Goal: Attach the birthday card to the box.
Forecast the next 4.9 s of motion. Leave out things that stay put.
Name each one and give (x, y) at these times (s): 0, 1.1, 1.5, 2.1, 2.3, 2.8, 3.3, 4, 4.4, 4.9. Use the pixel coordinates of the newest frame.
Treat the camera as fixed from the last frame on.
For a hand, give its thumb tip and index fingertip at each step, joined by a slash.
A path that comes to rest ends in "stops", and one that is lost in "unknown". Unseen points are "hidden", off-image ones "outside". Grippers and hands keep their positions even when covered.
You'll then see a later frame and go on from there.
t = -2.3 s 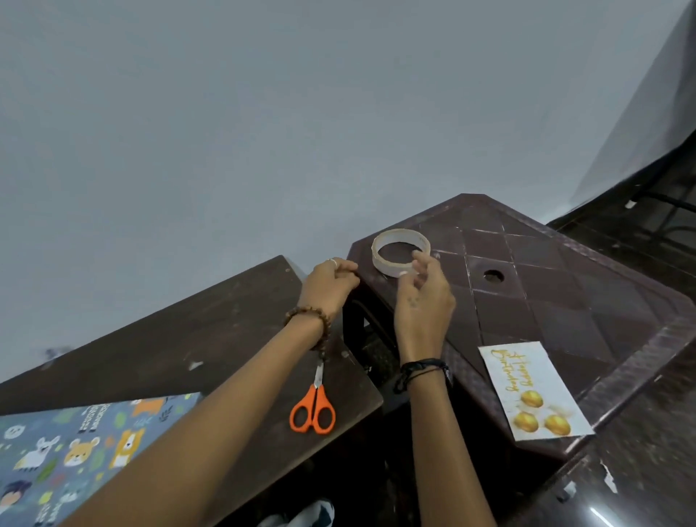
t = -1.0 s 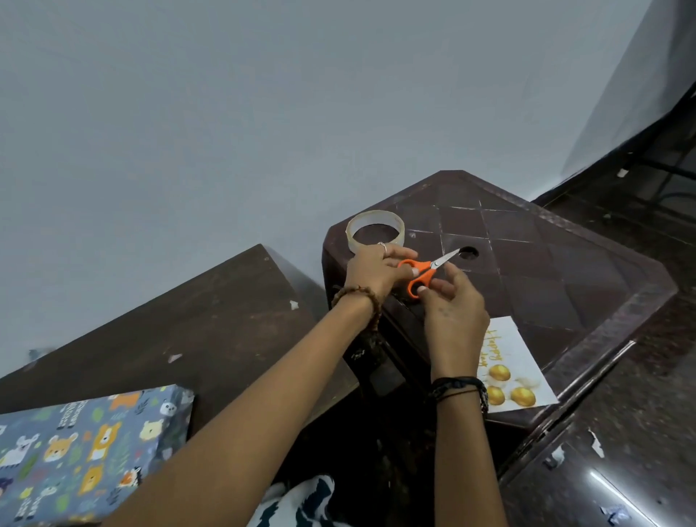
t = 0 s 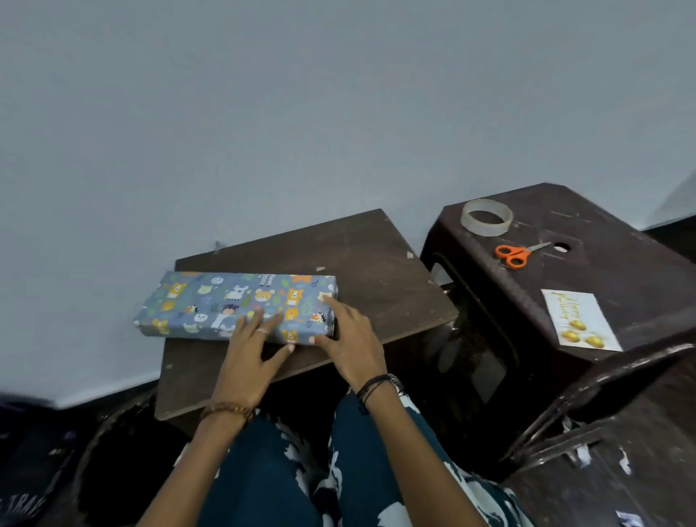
roll of clear tape: (487, 217) (450, 217) (380, 287) (361, 313) (363, 330) (345, 375) (324, 343) (326, 388) (306, 398) (300, 413)
box wrapped in blue animal-print paper: (239, 305) (309, 292) stops
left hand: (292, 341)/(284, 309) (436, 237)/(411, 211) (396, 297)/(384, 243) (373, 372)/(350, 271) (374, 388)/(360, 278) (336, 340)/(372, 325) (299, 314)/(309, 295) (296, 352)/(312, 344) (289, 384)/(303, 380) (295, 368)/(325, 380)
right hand: (312, 335)/(325, 293) (458, 221)/(453, 214) (401, 311)/(393, 302) (402, 349)/(396, 300) (387, 356)/(386, 305) (367, 378)/(359, 338) (360, 379)/(367, 324) (348, 396)/(354, 386) (315, 436)/(330, 422) (314, 424)/(321, 397)

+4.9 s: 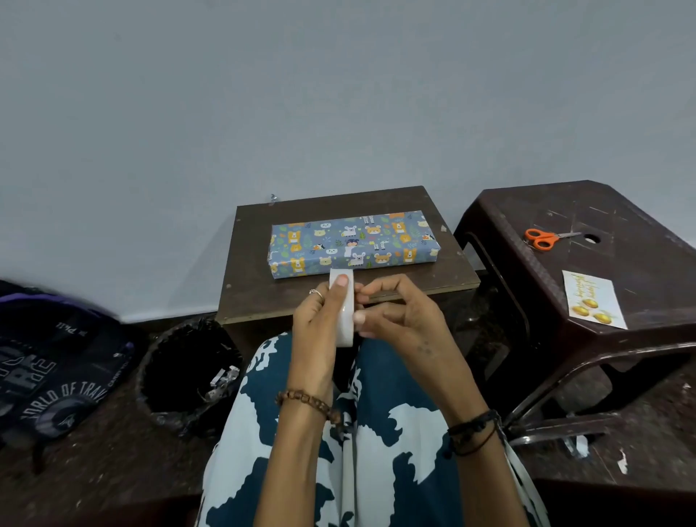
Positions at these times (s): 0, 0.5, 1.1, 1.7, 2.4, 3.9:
roll of clear tape: (343, 308) (388, 304) (382, 311) (394, 308) (399, 310) (368, 352)
left hand: (344, 275)/(365, 287) (397, 326)/(412, 330) (399, 330)/(400, 331) (387, 325)/(406, 339) (395, 331)/(421, 315) (381, 341)/(389, 337)
right hand: (352, 316)/(361, 296) (395, 280)/(383, 299) (389, 281)/(359, 295) (397, 280)/(368, 285) (402, 279)/(374, 290) (370, 299)/(397, 339)

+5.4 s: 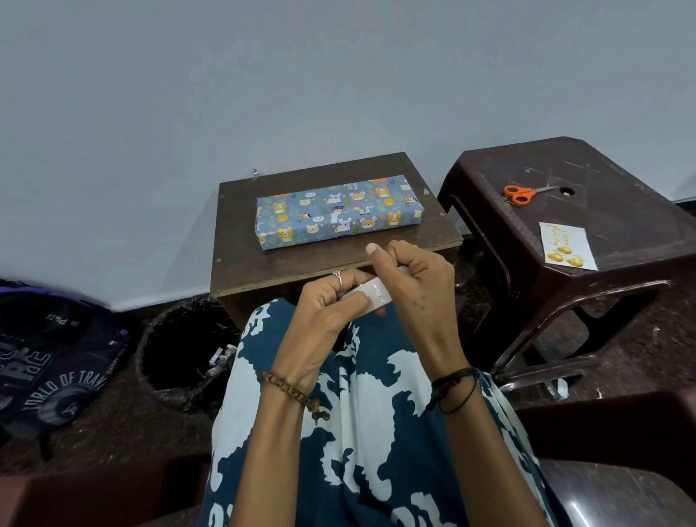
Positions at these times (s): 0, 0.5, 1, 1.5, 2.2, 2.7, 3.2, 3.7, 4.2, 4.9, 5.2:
roll of clear tape: (374, 293) (386, 295) (380, 287) (374, 300) (385, 298) (387, 297) (390, 299) (387, 296) (390, 293) (404, 295) (402, 294)
left hand: (378, 298)/(394, 297) (377, 301)/(407, 288) (369, 288)/(384, 294) (385, 298)/(391, 294) (390, 295)/(387, 311) (381, 296)/(389, 305) (398, 284)/(394, 300) (391, 300)/(397, 291) (401, 307)/(411, 309) (396, 303)/(426, 293) (400, 296)/(422, 296)
right hand: (371, 244)/(408, 281) (382, 243)/(420, 281) (396, 237)/(406, 271) (376, 238)/(407, 285) (381, 242)/(418, 280) (388, 240)/(422, 275) (390, 241)/(423, 282) (396, 241)/(406, 273) (398, 238)/(422, 283) (411, 237)/(423, 282) (409, 234)/(421, 282)

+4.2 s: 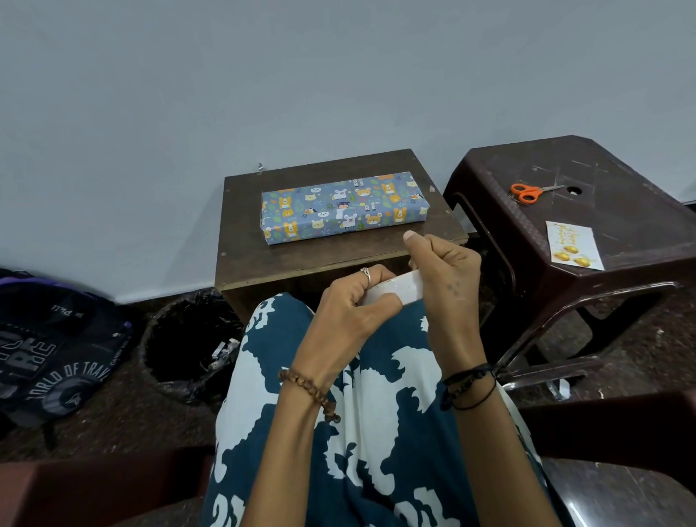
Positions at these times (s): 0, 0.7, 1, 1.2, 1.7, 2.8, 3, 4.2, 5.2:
roll of clear tape: (397, 289) (410, 291) (409, 290) (409, 290) (417, 292) (398, 297) (400, 297) (413, 296) (395, 283)
left hand: (408, 303)/(418, 305) (403, 298)/(433, 289) (407, 292)/(429, 292) (415, 296)/(429, 294) (414, 299)/(441, 283) (401, 299)/(411, 289) (396, 304)/(413, 288) (409, 309)/(449, 293) (368, 294)/(397, 280)
right hand: (405, 234)/(429, 280) (418, 233)/(430, 278) (417, 230)/(428, 278) (414, 231)/(428, 278) (424, 238)/(438, 271) (406, 231)/(424, 279) (413, 230)/(432, 278) (419, 229)/(440, 273) (414, 229)/(408, 264)

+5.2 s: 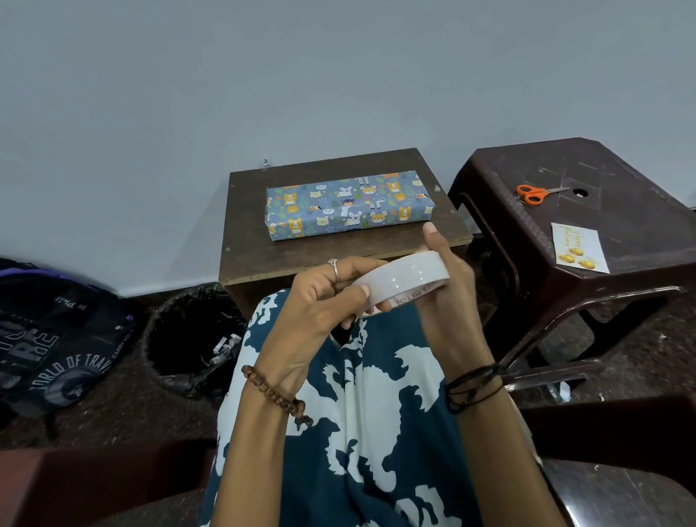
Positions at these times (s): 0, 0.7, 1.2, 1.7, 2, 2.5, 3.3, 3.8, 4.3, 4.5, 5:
roll of clear tape: (401, 280) (375, 294) (375, 294) (378, 302) (379, 302) (384, 290) (391, 279) (387, 291) (400, 300) (402, 300) (406, 284)
left hand: (374, 290)/(404, 277) (380, 295)/(390, 284) (380, 297)/(394, 285) (379, 309)/(405, 282) (367, 314)/(405, 282) (376, 297)/(406, 268) (403, 281)/(400, 289) (395, 291)/(408, 283) (396, 310)/(419, 279) (391, 313)/(419, 279) (400, 292)/(405, 304)
right hand: (421, 227)/(414, 262) (381, 297)/(389, 300) (380, 295)/(397, 302) (401, 298)/(389, 305) (408, 295)/(382, 301) (387, 265)/(402, 254) (410, 232)/(413, 240) (385, 249)/(413, 279) (398, 254)/(409, 280) (401, 253)/(406, 281) (412, 243)/(418, 276)

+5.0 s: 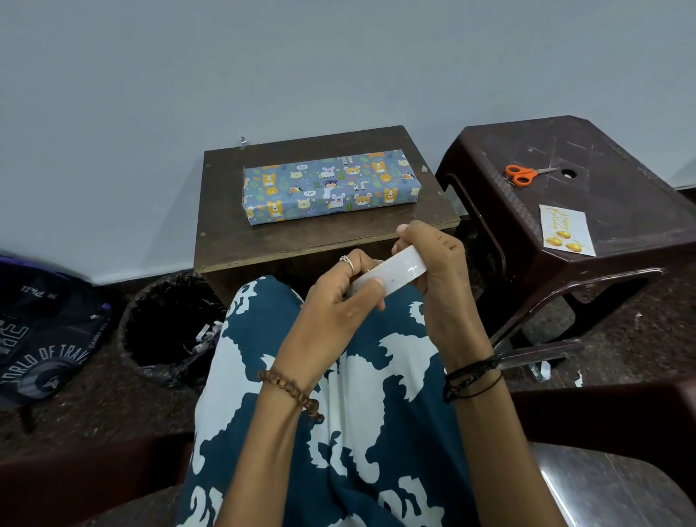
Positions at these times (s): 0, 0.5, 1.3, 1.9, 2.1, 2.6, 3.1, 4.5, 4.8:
roll of clear tape: (389, 273) (408, 270) (384, 275) (408, 282) (416, 287) (408, 287) (400, 299) (397, 295) (404, 295)
left hand: (382, 283)/(388, 294) (387, 292)/(403, 293) (380, 274)/(396, 281) (395, 286)/(404, 304) (404, 285)/(428, 307) (389, 294)/(421, 298) (392, 312)/(402, 323) (395, 306)/(416, 307) (398, 305)/(412, 316)
right hand: (396, 228)/(403, 264) (408, 226)/(420, 249) (367, 229)/(382, 264) (399, 212)/(411, 254) (409, 215)/(433, 256) (411, 221)/(439, 254) (402, 224)/(438, 255) (398, 228)/(426, 260) (403, 229)/(430, 260)

